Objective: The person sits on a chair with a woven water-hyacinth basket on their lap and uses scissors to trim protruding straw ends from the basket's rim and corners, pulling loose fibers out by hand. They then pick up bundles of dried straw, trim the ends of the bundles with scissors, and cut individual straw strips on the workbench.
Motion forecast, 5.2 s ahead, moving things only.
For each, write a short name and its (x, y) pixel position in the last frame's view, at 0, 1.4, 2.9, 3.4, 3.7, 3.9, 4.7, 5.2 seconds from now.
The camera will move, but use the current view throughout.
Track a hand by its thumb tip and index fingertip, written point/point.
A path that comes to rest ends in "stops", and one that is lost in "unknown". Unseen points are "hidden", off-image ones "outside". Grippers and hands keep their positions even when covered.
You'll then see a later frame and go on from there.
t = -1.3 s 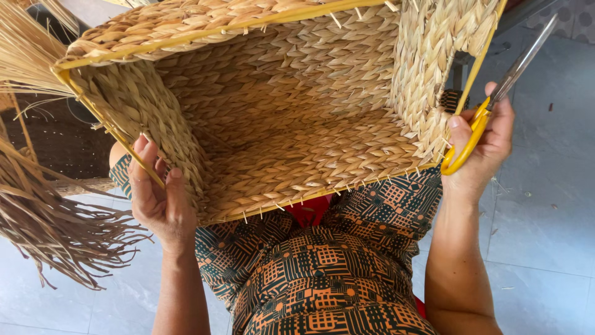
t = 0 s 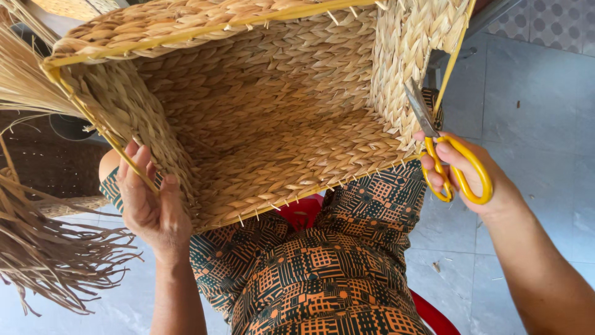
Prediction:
woven basket with yellow rim: (260, 107) (273, 103) (229, 89) (255, 92) (262, 93) (268, 94) (264, 91) (271, 91)
yellow-handled scissors: (435, 144) (449, 125) (433, 136) (395, 188) (374, 183) (369, 180) (356, 174) (345, 175)
left hand: (169, 174)/(142, 151) (183, 173)/(163, 147) (46, 47)/outside unknown
right hand: (442, 146)/(420, 138) (442, 123)/(443, 141) (416, 156)/(416, 136) (399, 207)/(388, 169) (377, 196)/(365, 166) (377, 197)/(364, 166) (361, 193)/(347, 158) (343, 180)/(331, 151)

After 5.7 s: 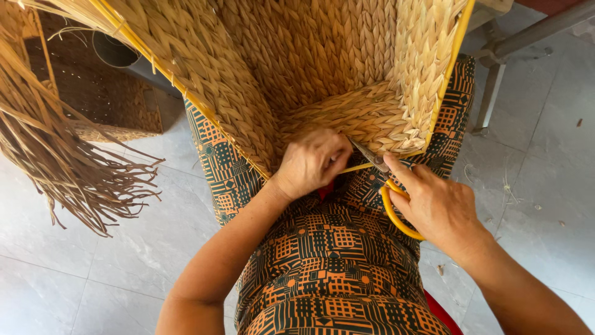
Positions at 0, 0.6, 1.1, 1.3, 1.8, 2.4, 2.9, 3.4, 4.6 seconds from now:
woven basket with yellow rim: (316, 56) (307, 47) (302, 23) (293, 11) (301, 19) (286, 62) (266, 89) (281, 72) (355, 12)
yellow-handled scissors: (389, 179) (387, 182) (387, 170) (392, 161) (436, 140) (442, 137) (433, 82) (422, 82) (444, 140)
left hand: (345, 152)/(341, 148) (356, 117)/(380, 103) (327, 156)/(326, 138) (325, 162)/(327, 152) (330, 160)/(334, 153) (221, 101)/(228, 96) (158, 149)/(173, 136) (181, 132)/(195, 121) outside
right hand: (390, 195)/(390, 157) (387, 198)/(386, 160) (382, 183)/(385, 146) (383, 176)/(390, 141) (427, 153)/(432, 123) (434, 145)/(434, 123) (434, 82)/(425, 73) (421, 76)/(409, 82) (414, 163)/(438, 119)

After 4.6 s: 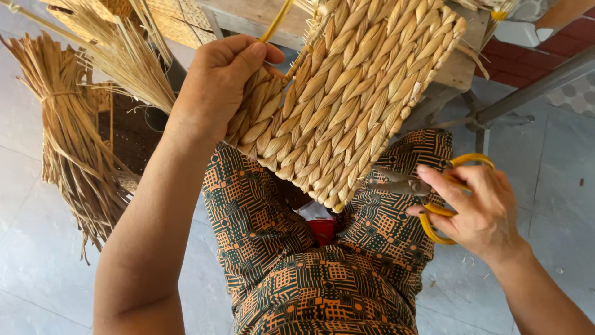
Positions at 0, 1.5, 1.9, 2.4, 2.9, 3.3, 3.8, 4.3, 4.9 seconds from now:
woven basket with yellow rim: (344, 88) (351, 79) (308, 68) (298, 71) (292, 75) (291, 76) (297, 70) stops
yellow-handled scissors: (430, 189) (425, 174) (393, 177) (384, 179) (341, 188) (350, 192) (332, 181) (328, 178) (334, 181)
left hand: (261, 44)/(279, 58) (281, 20)/(295, 36) (226, 17)/(241, 32) (214, 22)/(230, 38) (202, 26)/(217, 39) (202, 24)/(218, 39) (207, 18)/(224, 36) stops
right hand: (406, 211)/(420, 170) (406, 183)/(415, 145) (374, 183)/(389, 141) (362, 191)/(370, 156) (326, 202)/(327, 169) (332, 208)/(340, 173) (313, 185)/(326, 155) (309, 184)/(323, 155) (314, 185)/(326, 158)

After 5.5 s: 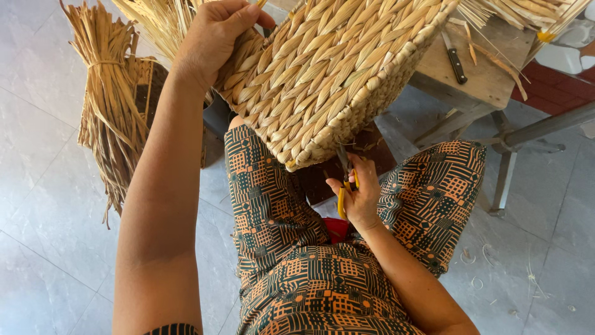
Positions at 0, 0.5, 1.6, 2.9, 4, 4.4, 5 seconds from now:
woven basket with yellow rim: (333, 65) (334, 65) (359, 102) (344, 139) (331, 135) (330, 130) (329, 125)
yellow-handled scissors: (346, 181) (347, 174) (464, 168) (445, 189) (439, 185) (433, 191) (395, 228)
left hand: (256, 7)/(269, 24) (257, 4)/(270, 26) (315, 52)/(311, 55) (321, 142)/(332, 140) (376, 164)/(371, 163) (404, 160)/(396, 157) (365, 168)/(365, 159)
right hand: (325, 180)/(346, 155) (325, 174)/(345, 151) (445, 165)/(461, 148) (419, 191)/(443, 166) (409, 189)/(435, 163) (403, 192)/(427, 165) (371, 233)/(403, 203)

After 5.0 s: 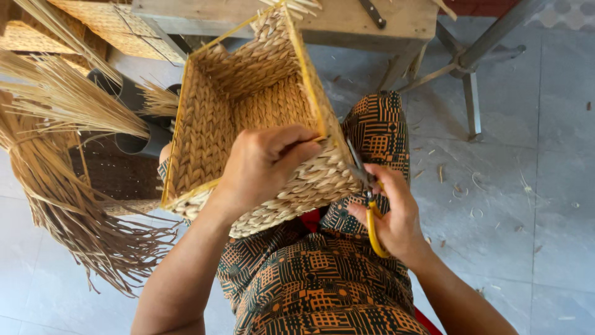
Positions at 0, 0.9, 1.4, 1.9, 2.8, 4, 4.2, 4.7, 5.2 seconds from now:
woven basket with yellow rim: (260, 121) (217, 138) (221, 136) (227, 135) (229, 136) (290, 124) (292, 125) (330, 110) (305, 113)
yellow-handled scissors: (370, 194) (339, 175) (354, 171) (357, 169) (418, 134) (428, 153) (430, 159) (460, 109) (401, 78)
left hand: (312, 150)/(310, 141) (257, 168)/(258, 158) (277, 165)/(274, 153) (284, 163)/(282, 149) (222, 153)/(230, 135) (248, 187)/(230, 161) (248, 190)/(232, 163) (252, 167)/(237, 142) (319, 191)/(320, 177)
right hand: (349, 206)/(369, 167) (324, 194)/(322, 146) (340, 186)/(337, 143) (341, 184)/(340, 140) (400, 144)/(400, 113) (414, 162)/(416, 137) (419, 164)/(415, 144) (448, 118)/(447, 102) (400, 83)/(389, 81)

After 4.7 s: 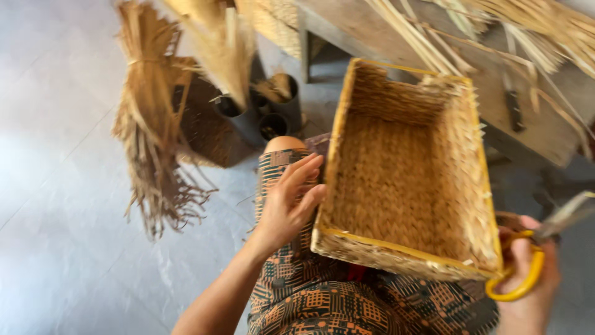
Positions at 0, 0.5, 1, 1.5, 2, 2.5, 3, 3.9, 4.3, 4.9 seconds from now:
woven basket with yellow rim: (409, 172) (397, 168) (361, 118) outside outside outside outside stops
yellow-handled scissors: (535, 240) (485, 177) (450, 186) (434, 195) (415, 213) (424, 212) (471, 182) (479, 171) (466, 169) (507, 198)
tied bundle of dried brown straw: (149, 116) (149, 116) (149, 116) (149, 116) (149, 116) (149, 116) (149, 116) (118, 108) (86, 171) (223, 115)
left hand: (321, 190)/(319, 159) (368, 244)/(377, 232) (255, 107)/(264, 107) outside outside (438, 4)/outside (229, 99)/(227, 87) (134, 132)/(109, 123) (43, 174)/outside (295, 202)/(303, 148)
right hand: (518, 241)/(522, 225) (482, 181)/(470, 173) (444, 185)/(444, 172) (428, 195)/(427, 180) (405, 214)/(407, 198) (419, 211)/(417, 195) (469, 188)/(461, 172) (474, 175)/(471, 156) (464, 169)/(463, 148) (465, 238)/(511, 163)

